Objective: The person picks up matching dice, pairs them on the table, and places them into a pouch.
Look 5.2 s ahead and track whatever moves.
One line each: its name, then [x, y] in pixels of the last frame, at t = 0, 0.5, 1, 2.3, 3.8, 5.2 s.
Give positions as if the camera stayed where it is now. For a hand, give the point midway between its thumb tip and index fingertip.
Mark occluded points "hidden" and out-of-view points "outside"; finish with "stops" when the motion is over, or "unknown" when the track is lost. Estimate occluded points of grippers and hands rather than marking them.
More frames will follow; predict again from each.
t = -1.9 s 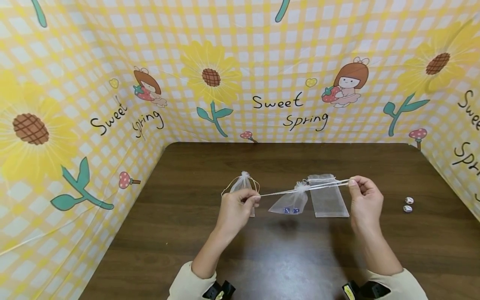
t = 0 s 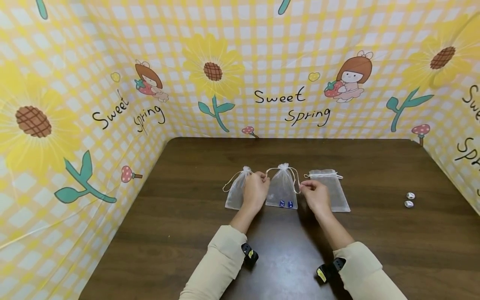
white die: [409, 204] [409, 204] [409, 204] [409, 204] [407, 203] [332, 228]
left hand: [260, 175] [274, 161] [314, 177] [323, 198] stops
right hand: [293, 183] [351, 172] [388, 194] [409, 200] [398, 202] [323, 227]

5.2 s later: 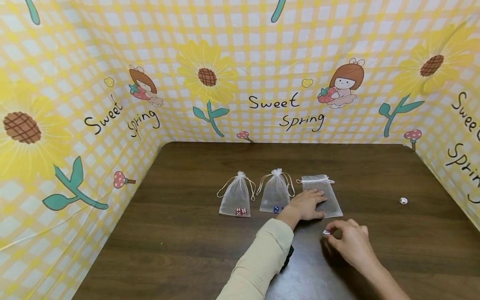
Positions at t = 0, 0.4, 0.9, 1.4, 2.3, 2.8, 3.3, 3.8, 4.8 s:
white die: [326, 233] [319, 243] stops
white die: [403, 201] [403, 201] [403, 201] [403, 201] [403, 201] [403, 201] [402, 205] [397, 200] [349, 215]
right hand: [317, 233] [310, 242] [311, 242] [346, 203] [394, 189] [390, 200] [392, 204] [387, 199] [338, 214]

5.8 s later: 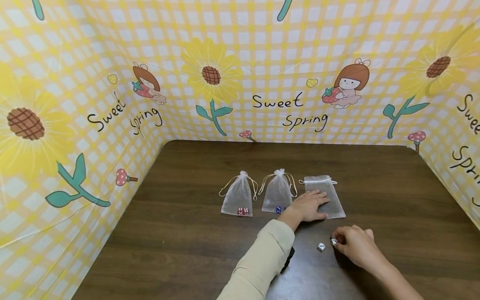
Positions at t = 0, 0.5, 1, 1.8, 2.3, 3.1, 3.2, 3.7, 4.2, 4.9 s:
sheer white drawstring pouch: [324, 196] [324, 196] [324, 196] [322, 200] [320, 199] [311, 184] [304, 186] [279, 212] [290, 219] [296, 213]
right hand: [324, 242] [329, 233] [338, 226] [336, 225] [337, 224] [336, 215] [336, 213] [319, 209] [296, 210] [301, 206]

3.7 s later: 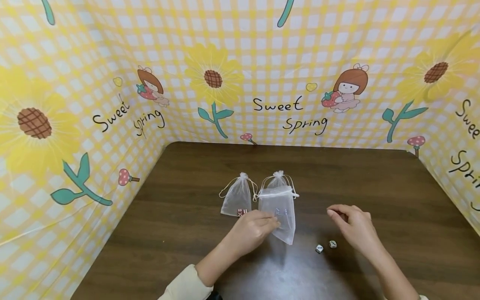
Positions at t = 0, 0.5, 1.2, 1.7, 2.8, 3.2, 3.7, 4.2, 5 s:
sheer white drawstring pouch: [277, 212] [288, 219] [294, 213] [290, 212] [288, 218] [282, 211] [280, 208] [277, 207] [283, 214]
white die: [333, 244] [333, 244] [333, 244] [333, 244] [333, 244] [333, 244] [332, 243] [337, 230] [337, 177]
left hand: [269, 224] [279, 233] [273, 223] [256, 182] [270, 191] [265, 184] [264, 183] [265, 182] [273, 189]
right hand: [317, 210] [294, 211] [300, 207] [300, 209] [302, 210] [321, 222] [321, 239] [325, 228] [327, 177]

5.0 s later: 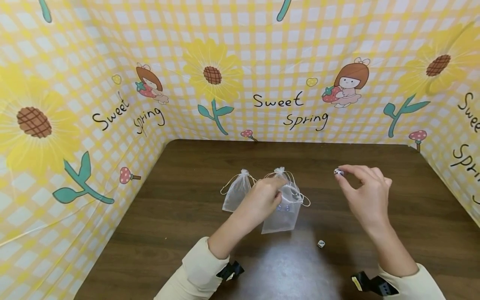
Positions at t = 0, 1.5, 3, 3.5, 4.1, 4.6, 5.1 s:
sheer white drawstring pouch: [284, 210] [283, 198] [283, 200] [284, 201] [285, 204] [288, 206] [291, 208]
white die: [321, 244] [321, 244] [321, 243] [328, 220] [331, 196] [320, 186] [305, 186]
white die: [338, 172] [277, 210] [278, 212] [278, 214] [280, 218] [281, 220] [285, 223]
left hand: [274, 186] [273, 178] [273, 179] [273, 181] [276, 185] [279, 187] [284, 191]
right hand: [328, 173] [320, 202] [310, 242] [317, 219] [321, 197] [310, 187] [296, 187]

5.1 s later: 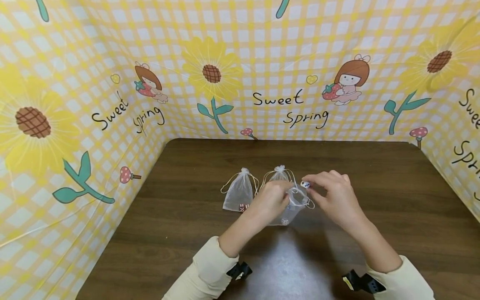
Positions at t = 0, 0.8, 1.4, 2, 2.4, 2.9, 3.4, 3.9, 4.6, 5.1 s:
sheer white drawstring pouch: [291, 207] [291, 204] [292, 202] [292, 203] [296, 204] [300, 202] [302, 196] [301, 195] [306, 192] [306, 193]
left hand: [284, 190] [282, 187] [281, 185] [282, 186] [287, 190] [284, 186] [278, 183] [275, 182] [270, 181] [266, 179]
right hand: [296, 186] [302, 181] [305, 194] [300, 200] [310, 193] [317, 191] [320, 190] [323, 187] [334, 181] [343, 180]

